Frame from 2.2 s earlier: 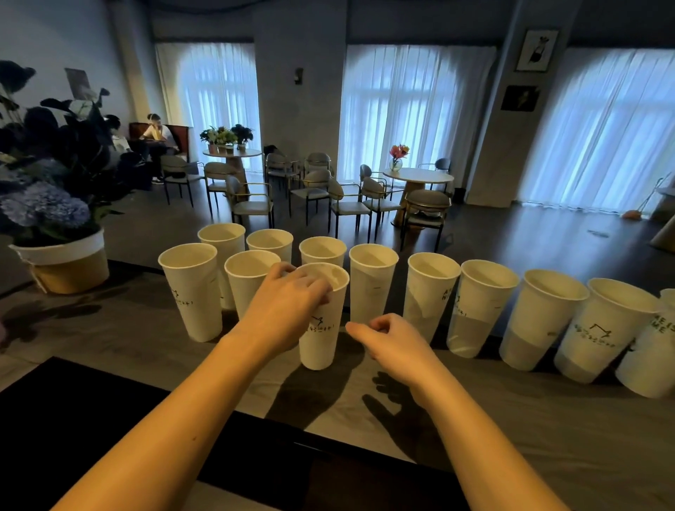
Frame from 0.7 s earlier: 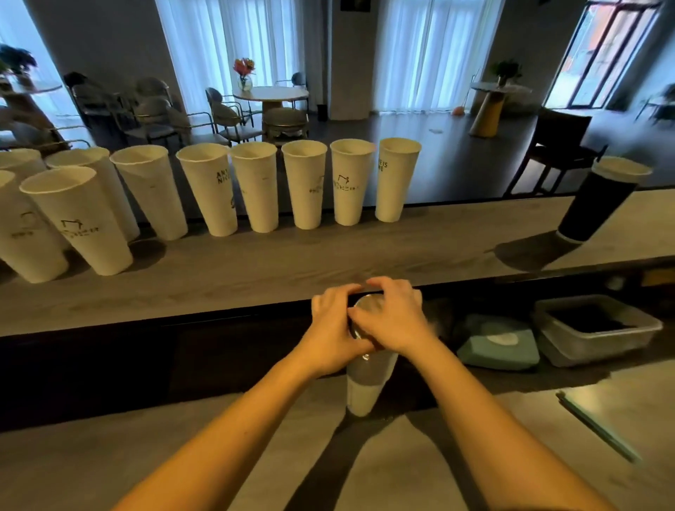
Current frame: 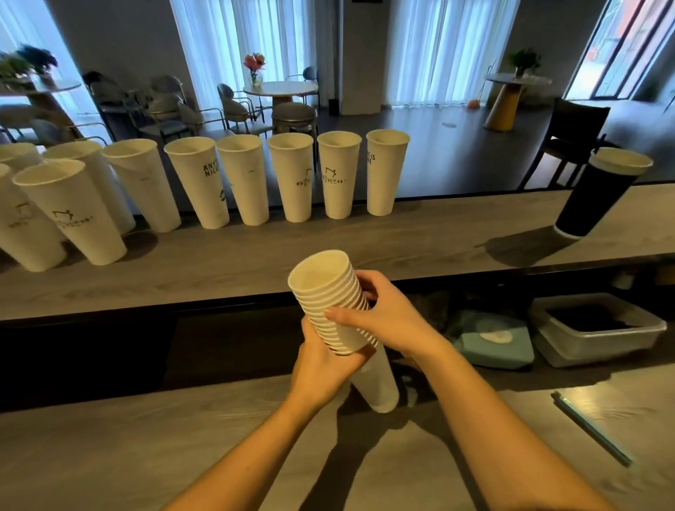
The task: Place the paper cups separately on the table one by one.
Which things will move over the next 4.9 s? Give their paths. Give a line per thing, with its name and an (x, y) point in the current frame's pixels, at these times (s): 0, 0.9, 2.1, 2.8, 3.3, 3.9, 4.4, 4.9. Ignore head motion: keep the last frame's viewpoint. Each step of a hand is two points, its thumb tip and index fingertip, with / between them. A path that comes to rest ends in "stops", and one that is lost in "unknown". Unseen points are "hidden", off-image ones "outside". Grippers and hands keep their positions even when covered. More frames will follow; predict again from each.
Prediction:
stack of white paper cups: (348, 332) (193, 275) hidden (212, 266) (233, 280) (261, 273) stops
white paper cup: hidden hidden hidden hidden (176, 174) (190, 208) (190, 208) (181, 203)
left hand: (377, 344)/(329, 297) (104, 177)/(106, 190) (127, 193)/(124, 188) (139, 166)/(165, 176) (142, 149)/(151, 158) (184, 189)/(185, 189) (184, 181)/(183, 185) (179, 162)/(187, 151)
right hand: (326, 317)/(347, 271) (126, 231)/(151, 163) unknown

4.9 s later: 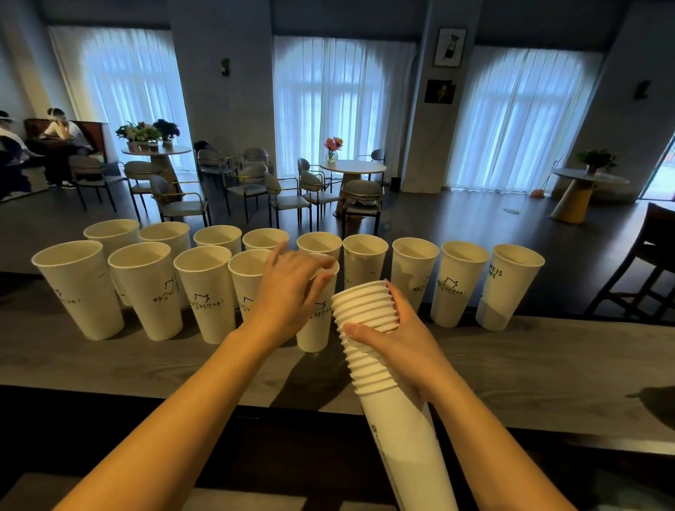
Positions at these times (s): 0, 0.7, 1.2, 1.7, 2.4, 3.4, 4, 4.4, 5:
stack of white paper cups: (392, 400) (455, 418) (479, 417) (467, 412) (510, 431) (528, 417) (563, 426) (619, 444) (611, 439)
white paper cup: hidden (382, 238) (379, 312) (373, 308) (378, 303) stops
white paper cup: hidden hidden hidden hidden (463, 293) (433, 312) (436, 303) stops
white paper cup: hidden hidden hidden hidden hidden hidden hidden (552, 287) (493, 320)
left hand: (333, 274)/(335, 260) (347, 202)/(352, 197) (389, 295)/(386, 296) (379, 293)/(378, 276) (448, 288)/(444, 279) (432, 298)/(430, 295) (521, 317)/(524, 322) (534, 254)/(536, 262) (513, 296)/(496, 300)
right hand: (347, 327)/(379, 278) (404, 337)/(429, 287) (427, 336)/(458, 289) (418, 332)/(444, 283) (447, 346)/(455, 310) (469, 335)/(474, 304) (498, 333)/(500, 298) (555, 343)/(548, 306) (557, 340)/(557, 306)

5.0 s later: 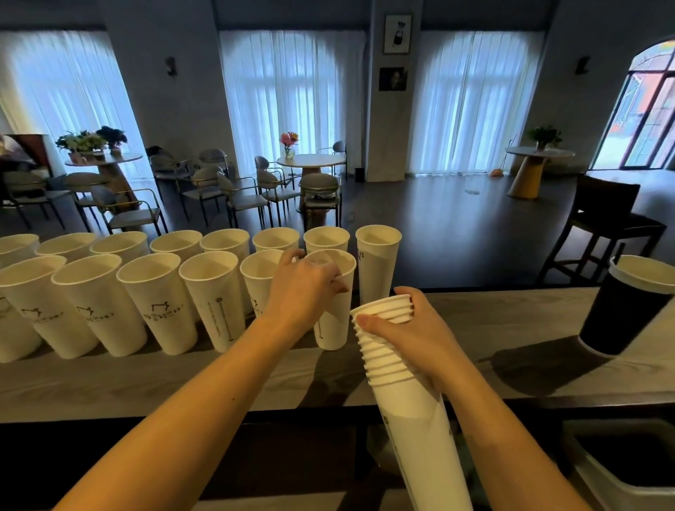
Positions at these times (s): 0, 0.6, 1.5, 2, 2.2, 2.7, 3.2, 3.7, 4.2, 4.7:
stack of white paper cups: (413, 406) (403, 399) (452, 409) (448, 412) (448, 411) (443, 412) (389, 445) (155, 465) outside outside
white paper cup: (332, 302) (329, 302) (320, 282) stops
white paper cup: hidden hidden (390, 257) (388, 299) (387, 298) (385, 300) (376, 289) (376, 289) hidden hidden
left hand: (347, 276)/(336, 281) (347, 274)/(345, 251) (397, 235)/(392, 233) (395, 283)/(392, 281) (391, 283)/(388, 279) (403, 265)/(407, 247) (339, 346)/(355, 323) (92, 323)/(114, 341) outside outside
right hand: (362, 316)/(390, 281) (351, 315)/(380, 282) (393, 307)/(416, 304) (398, 314)/(428, 304) (398, 313)/(428, 303) (389, 318)/(418, 306) (331, 312)/(345, 308) (83, 332)/(117, 327) outside outside

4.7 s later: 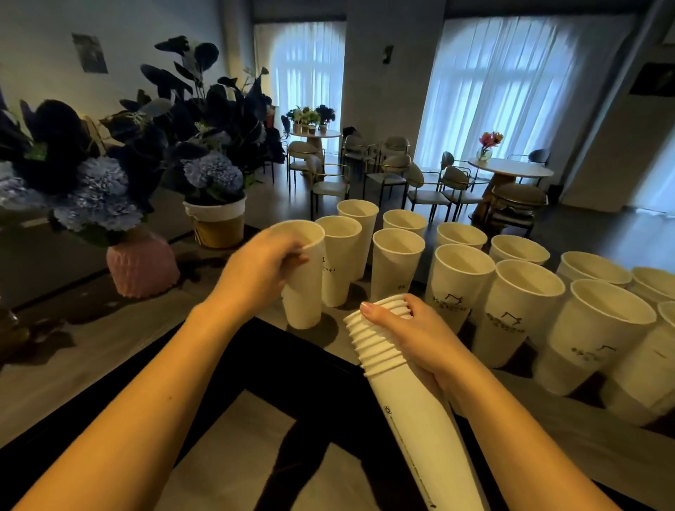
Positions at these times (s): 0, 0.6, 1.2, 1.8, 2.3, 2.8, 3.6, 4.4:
stack of white paper cups: (417, 406) (417, 399) (425, 403) (458, 420) (498, 435) (505, 435) (532, 449) (615, 497)
white paper cup: (301, 276) (314, 288) (313, 289) (305, 280) stops
white paper cup: hidden hidden hidden (403, 287) (382, 312) (382, 310) (378, 302) (378, 302)
left hand: (304, 255)/(305, 249) (325, 275)/(319, 269) (322, 264)/(318, 243) (386, 280)/(394, 276) (382, 295)/(392, 283) (385, 292)/(391, 280) (466, 331)/(487, 328) (473, 322)/(484, 310)
right hand: (364, 300)/(371, 299) (368, 299)/(373, 296) (378, 300)/(382, 293) (404, 306)/(407, 314) (451, 315)/(443, 321) (457, 315)/(450, 319) (480, 318)/(462, 325) (534, 345)/(533, 373)

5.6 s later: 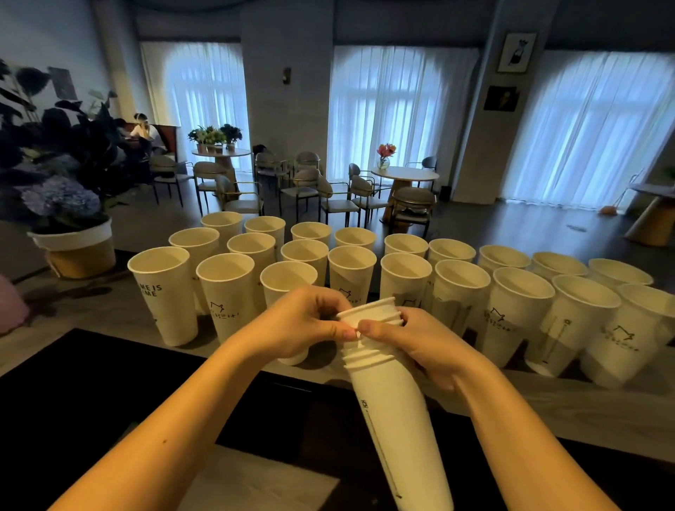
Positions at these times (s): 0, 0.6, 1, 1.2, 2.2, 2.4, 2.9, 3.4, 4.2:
stack of white paper cups: (398, 411) (444, 425) (435, 419) (434, 419) (466, 424) (478, 433) (520, 442) (495, 432) (494, 432)
white paper cup: (370, 313) (358, 315) (350, 326) (349, 326) (343, 321) stops
white paper cup: hidden hidden hidden hidden hidden (445, 318) (434, 309) (415, 338) (437, 326)
left hand: (358, 332)/(358, 324) (363, 299)/(359, 297) (360, 312)/(356, 308) (357, 311)/(354, 306) (408, 337)/(429, 335) (431, 338)/(437, 332) (437, 284)/(429, 280) (427, 319)/(418, 316) (446, 340)/(458, 335)
right hand: (353, 330)/(355, 322) (379, 328)/(387, 342) (374, 325)/(388, 329) (373, 327)/(387, 330) (406, 321)/(408, 322) (426, 328)/(421, 330) (456, 326)/(474, 342) (440, 319)/(452, 327) (468, 328)/(452, 311)

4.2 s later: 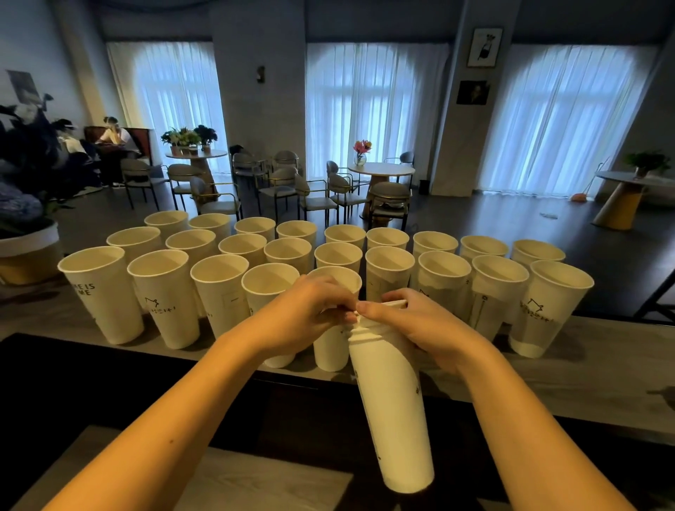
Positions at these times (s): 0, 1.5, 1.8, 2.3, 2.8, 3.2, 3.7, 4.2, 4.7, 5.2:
stack of white paper cups: (392, 398) (472, 414) (467, 409) (471, 412) (501, 415) (548, 434) (584, 437) (572, 431) (608, 435) (663, 450)
white paper cup: hidden (410, 328) (409, 328) (414, 332) (460, 334) stops
white paper cup: hidden hidden hidden hidden hidden (544, 334) (515, 353) (501, 346) (573, 349) (573, 349)
left hand: (353, 318)/(365, 313) (405, 305)/(401, 302) (401, 306)/(398, 302) (412, 309)/(413, 289) (454, 340)/(475, 334) (472, 314)/(482, 317) (488, 320)/(483, 316) (476, 318)/(475, 300) (543, 335)/(557, 338) (576, 224)/(568, 223)
right hand: (359, 304)/(373, 293) (416, 326)/(433, 307) (412, 321)/(431, 303) (419, 319)/(437, 301) (473, 317)/(453, 314) (486, 352)/(473, 335) (514, 338)/(513, 351) (509, 336)/(507, 338) (557, 325)/(526, 329) (606, 340)/(592, 339)

